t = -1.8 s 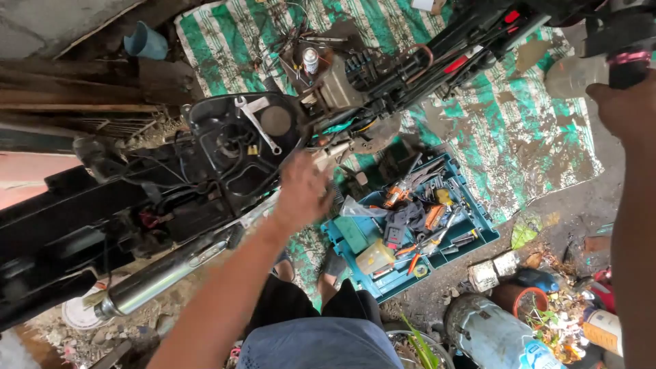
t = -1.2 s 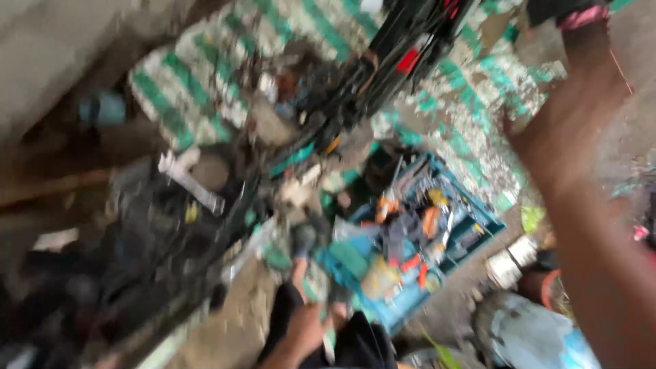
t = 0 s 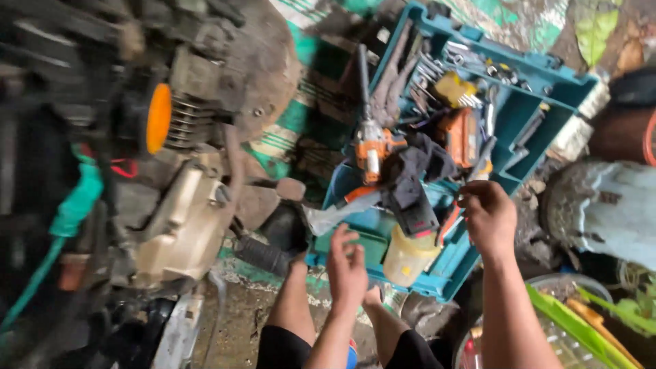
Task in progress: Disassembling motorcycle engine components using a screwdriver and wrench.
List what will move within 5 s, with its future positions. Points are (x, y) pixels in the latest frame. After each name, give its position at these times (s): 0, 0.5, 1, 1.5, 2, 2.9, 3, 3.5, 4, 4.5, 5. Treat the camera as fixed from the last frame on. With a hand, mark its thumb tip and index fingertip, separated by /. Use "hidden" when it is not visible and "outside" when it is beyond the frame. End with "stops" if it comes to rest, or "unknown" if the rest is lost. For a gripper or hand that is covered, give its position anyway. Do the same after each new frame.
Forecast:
silver tubular socket wrench: hidden (437, 258) (437, 258) (436, 265) (372, 126) (222, 56) (222, 56) (227, 39) (220, 52) (219, 53) (232, 65)
left hand: (360, 249)/(346, 226) (348, 250)/(333, 224) (370, 257)/(369, 240) (382, 260)/(379, 246) (386, 257)/(383, 243) (385, 240)/(382, 230) (387, 239)/(383, 230) (383, 234)/(380, 226) (381, 230)/(379, 222) (383, 230)/(380, 220) (385, 222)/(383, 218)
right hand: (464, 197)/(464, 188) (361, 266)/(355, 256) (476, 248)/(475, 244) (433, 258)/(442, 253) (402, 134)/(403, 118) (237, 42)/(242, 55) (232, 42)/(240, 51) (238, 41)/(241, 47) (227, 34)/(243, 55) (226, 29)/(242, 55) (235, 36)/(238, 45)

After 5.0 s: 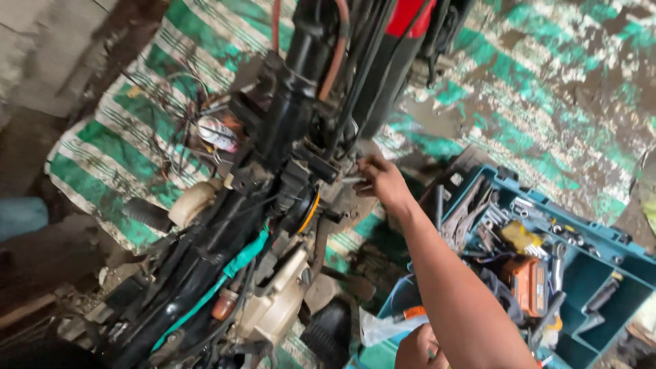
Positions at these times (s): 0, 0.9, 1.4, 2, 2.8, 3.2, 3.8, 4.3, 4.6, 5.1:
left hand: (446, 343)/(443, 339) (448, 339)/(442, 337) (449, 344)/(446, 335) (450, 334)/(442, 339) (453, 333)/(434, 337) (451, 331)/(443, 336) (453, 336)/(439, 339) (455, 334)/(436, 336) (455, 337)/(442, 340) (433, 340)/(425, 320)
right hand: (358, 163)/(356, 167) (355, 161)/(361, 184) (353, 163)/(358, 186) (356, 162)/(358, 185) (360, 178)/(356, 176) (359, 169)/(359, 173) (358, 162)/(369, 185) (352, 176)/(355, 176) (352, 171)/(361, 179) (526, 276)/(523, 278)

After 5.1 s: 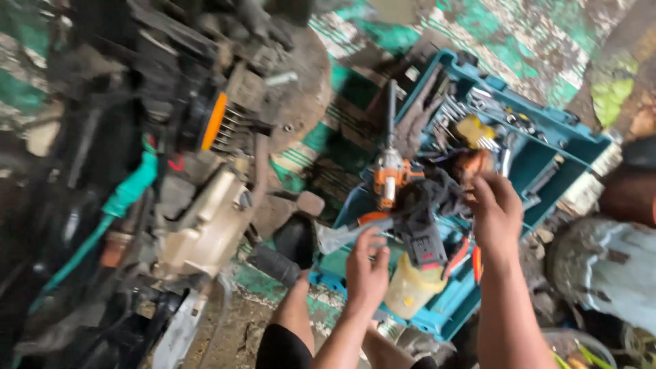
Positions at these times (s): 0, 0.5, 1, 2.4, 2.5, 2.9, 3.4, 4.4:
orange and black screwdriver: hidden hidden (434, 298) (314, 156) (308, 143) (291, 98) (274, 60) (259, 30)
left hand: (385, 249)/(377, 231) (384, 269)/(386, 255) (391, 271)/(391, 259) (368, 254)/(368, 242) (368, 254)/(368, 242) (366, 251)/(366, 240) (365, 247)/(365, 236) (376, 250)/(372, 240)
right hand: (475, 177)/(473, 179) (485, 271)/(484, 264) (437, 280)/(442, 287) (325, 192)/(323, 136) (326, 176)/(319, 132) (304, 120)/(305, 98) (300, 43)/(295, 39) (292, 13)/(300, 13)

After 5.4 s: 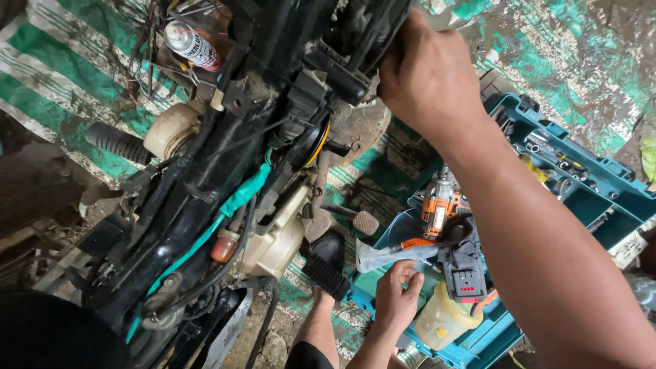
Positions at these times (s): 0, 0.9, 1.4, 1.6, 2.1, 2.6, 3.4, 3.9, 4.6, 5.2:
silver tubular socket wrench: (367, 101) (362, 103) (360, 104) (360, 104) (360, 104) (360, 104) (499, 175) (482, 188) stops
orange and black screwdriver: (381, 77) (385, 77) (480, 94) (504, 236) (525, 272) (531, 266) stops
black spark plug cap with cable: hidden hidden hidden hidden (359, 67) (359, 67) (359, 67) (360, 66) (375, 47) (363, 125)
left hand: (420, 273)/(415, 264) (421, 270)/(417, 261) (420, 283)/(416, 273) (421, 284)/(417, 273) (421, 293)/(418, 282) (424, 282)/(422, 273) (432, 283)/(428, 275) (420, 276)/(414, 267) (431, 290)/(426, 280) (431, 303)/(430, 301)
right hand: (399, 51)/(403, 51) (410, 36)/(402, 39) (471, 105)/(497, 111) (514, 256)/(497, 230) (513, 285)/(523, 284) (396, 114)/(392, 116) (519, 166)/(523, 160) (361, 85)/(356, 58) (369, 60)/(371, 71) (357, 142)/(357, 143)

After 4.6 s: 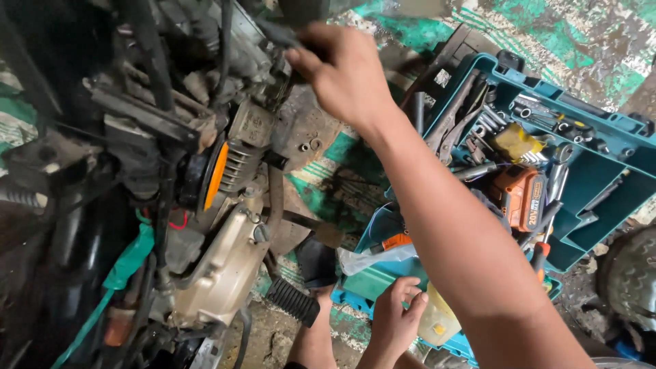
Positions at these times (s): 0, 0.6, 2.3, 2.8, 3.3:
black spark plug cap with cable: (281, 37) (297, 135) (294, 105) (292, 89) (284, 91)
left hand: (423, 295)/(419, 282) (424, 311)/(424, 307) (428, 344)/(419, 339) unknown
right hand: (290, 50)/(297, 63) (303, 151)/(303, 153) (295, 99)/(301, 110) (294, 96)/(295, 88) (284, 107)/(288, 94)

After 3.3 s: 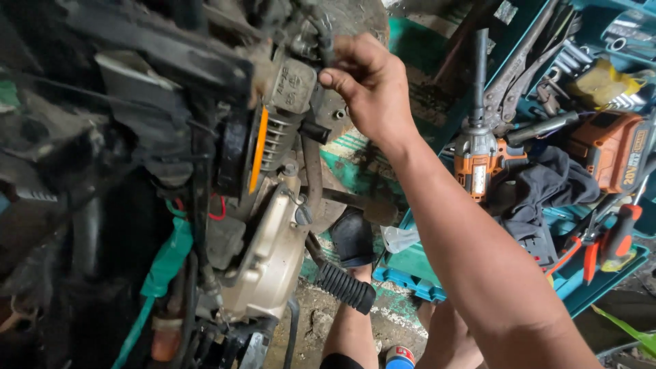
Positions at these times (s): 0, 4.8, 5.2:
black spark plug cap with cable: (325, 46) (328, 76) (325, 61)
right hand: (320, 70)/(325, 52) (330, 81)/(331, 62) (324, 73)/(344, 77)

